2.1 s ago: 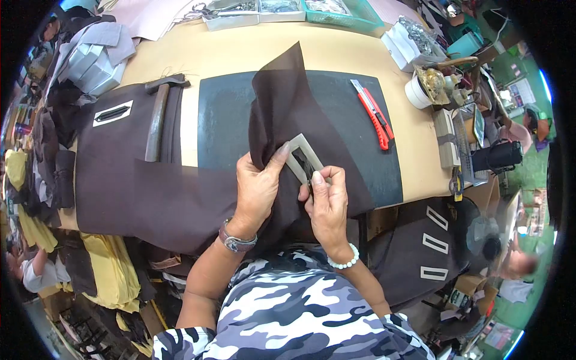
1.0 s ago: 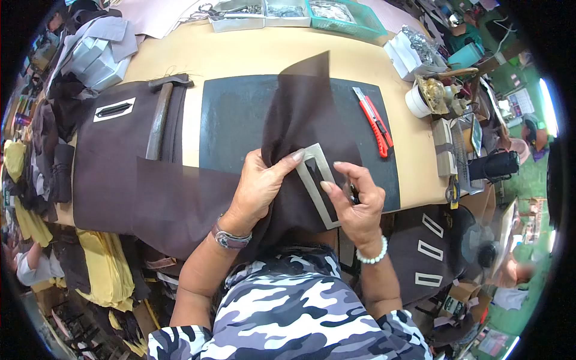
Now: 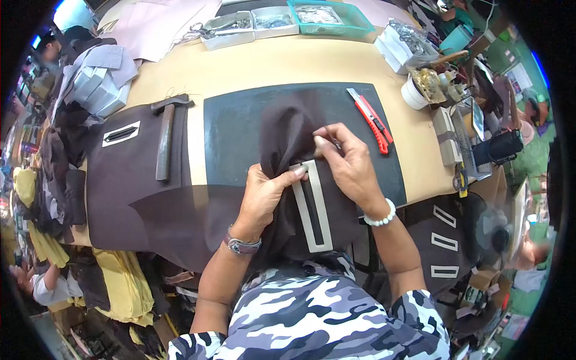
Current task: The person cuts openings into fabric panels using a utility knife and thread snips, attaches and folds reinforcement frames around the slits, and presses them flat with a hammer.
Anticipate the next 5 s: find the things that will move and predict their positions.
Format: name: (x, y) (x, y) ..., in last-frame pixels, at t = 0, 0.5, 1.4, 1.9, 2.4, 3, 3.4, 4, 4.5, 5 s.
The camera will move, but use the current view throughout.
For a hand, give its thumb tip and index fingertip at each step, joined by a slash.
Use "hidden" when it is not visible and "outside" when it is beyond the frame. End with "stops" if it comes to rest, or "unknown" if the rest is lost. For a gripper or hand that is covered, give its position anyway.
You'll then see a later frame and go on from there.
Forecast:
dark brown fabric panel with white slit frames: (275, 193) (268, 187) (206, 157) (259, 162) (250, 166) (244, 168) (250, 170) (252, 163) (263, 153) (264, 157)
black thread snips: (338, 148) (354, 202) (356, 176) (310, 189) (301, 187) (291, 183) (303, 194) (314, 179) (363, 169) hidden
left hand: (301, 170)/(302, 163) (281, 157)/(261, 102) (221, 133)/(206, 133) (282, 159)/(288, 157) (277, 169)/(281, 163) (273, 170)/(278, 167) (278, 160)/(280, 156) (294, 168)/(294, 162) (289, 153)/(289, 146) (298, 160)/(300, 150)
right hand: (316, 145)/(318, 141) (344, 213)/(340, 195) (361, 163)/(350, 152) (317, 186)/(315, 174) (306, 178)/(306, 166) (295, 180)/(298, 167) (311, 187)/(310, 175) (321, 179)/(325, 166) (359, 175)/(366, 162) (321, 168)/(316, 158)

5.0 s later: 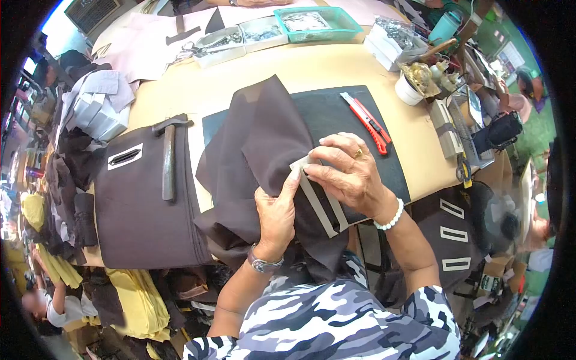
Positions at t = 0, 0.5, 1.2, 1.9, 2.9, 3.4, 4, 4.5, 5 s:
dark brown fabric panel with white slit frames: (263, 171) (267, 176) (269, 176) (269, 196) (272, 209) (272, 212) (277, 213) (267, 215) (257, 216)
left hand: (296, 171)/(297, 161) (297, 176)/(300, 167) (285, 195)/(274, 177) (368, 257)/(368, 245) (275, 209)/(280, 203) (275, 210)/(280, 203) (275, 210)/(280, 203) (265, 213)/(263, 207) (256, 217)/(250, 213)
right hand: (319, 176)/(313, 167) (302, 150)/(306, 145) (342, 187)/(343, 166) (295, 134)/(277, 105) (320, 201)/(304, 190) (313, 190)/(309, 157) (307, 193)/(307, 153) (288, 199)/(284, 162) (265, 208)/(254, 173)

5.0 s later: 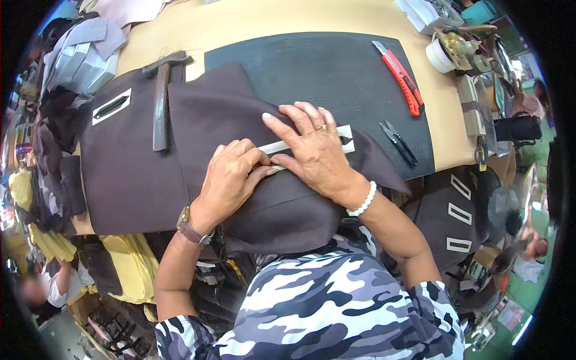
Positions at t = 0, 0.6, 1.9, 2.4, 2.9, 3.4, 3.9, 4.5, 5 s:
dark brown fabric panel with white slit frames: (270, 171) (263, 176) hidden (309, 92) (303, 108) (297, 105) (298, 107) stops
left hand: (268, 171)/(262, 166) (257, 177)/(245, 167) unknown
right hand: (280, 160)/(271, 116) (266, 164)/(251, 125) unknown

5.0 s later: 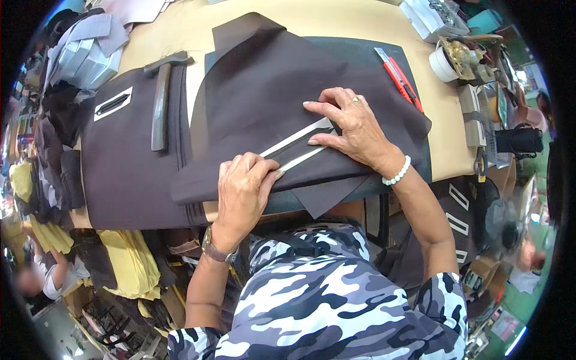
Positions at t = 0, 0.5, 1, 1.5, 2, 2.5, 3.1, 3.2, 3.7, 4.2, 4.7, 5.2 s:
dark brown fabric panel with white slit frames: (292, 115) (292, 115) (293, 115) (295, 116) (301, 108) (153, 174) (135, 263) (129, 228) (140, 153) (144, 148) (139, 153) (137, 152)
hammer: (161, 100) (161, 100) (161, 100) (161, 100) (161, 100) (161, 100) (161, 100) (161, 100) hidden hidden hidden (183, 66)
left hand: (279, 173)/(275, 167) (264, 181)/(259, 177) (258, 187)/(249, 181) (254, 192)/(239, 179) (195, 181)/(186, 163) (66, 278)/(61, 273) (49, 272)/(47, 264) (46, 232)/(45, 224) (74, 122)/(64, 121) (96, 132)/(81, 134) (119, 94)/(103, 96) (130, 90)/(110, 97)
right hand: (313, 142)/(308, 107) (292, 157)/(285, 118) (267, 174)/(254, 138) (256, 183)/(238, 152) (260, 135)/(251, 111) (186, 215)/(178, 197) (136, 303)/(127, 285) (132, 217)/(126, 202) (159, 73)/(158, 53) (162, 63)/(170, 40) (167, 59)/(172, 37) (205, 25)/(189, 7)

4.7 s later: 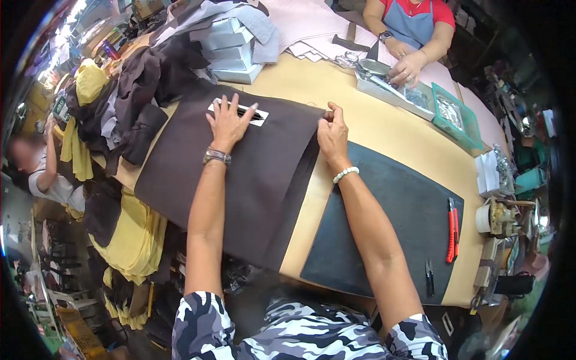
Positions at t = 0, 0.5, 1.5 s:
hammer: hidden (332, 141) (385, 206)
left hand: (253, 109)/(232, 95) (264, 115)/(237, 101) (252, 112)/(234, 97)
right hand: (318, 120)/(330, 104) (359, 116)/(357, 91) (412, 246)/(436, 230)

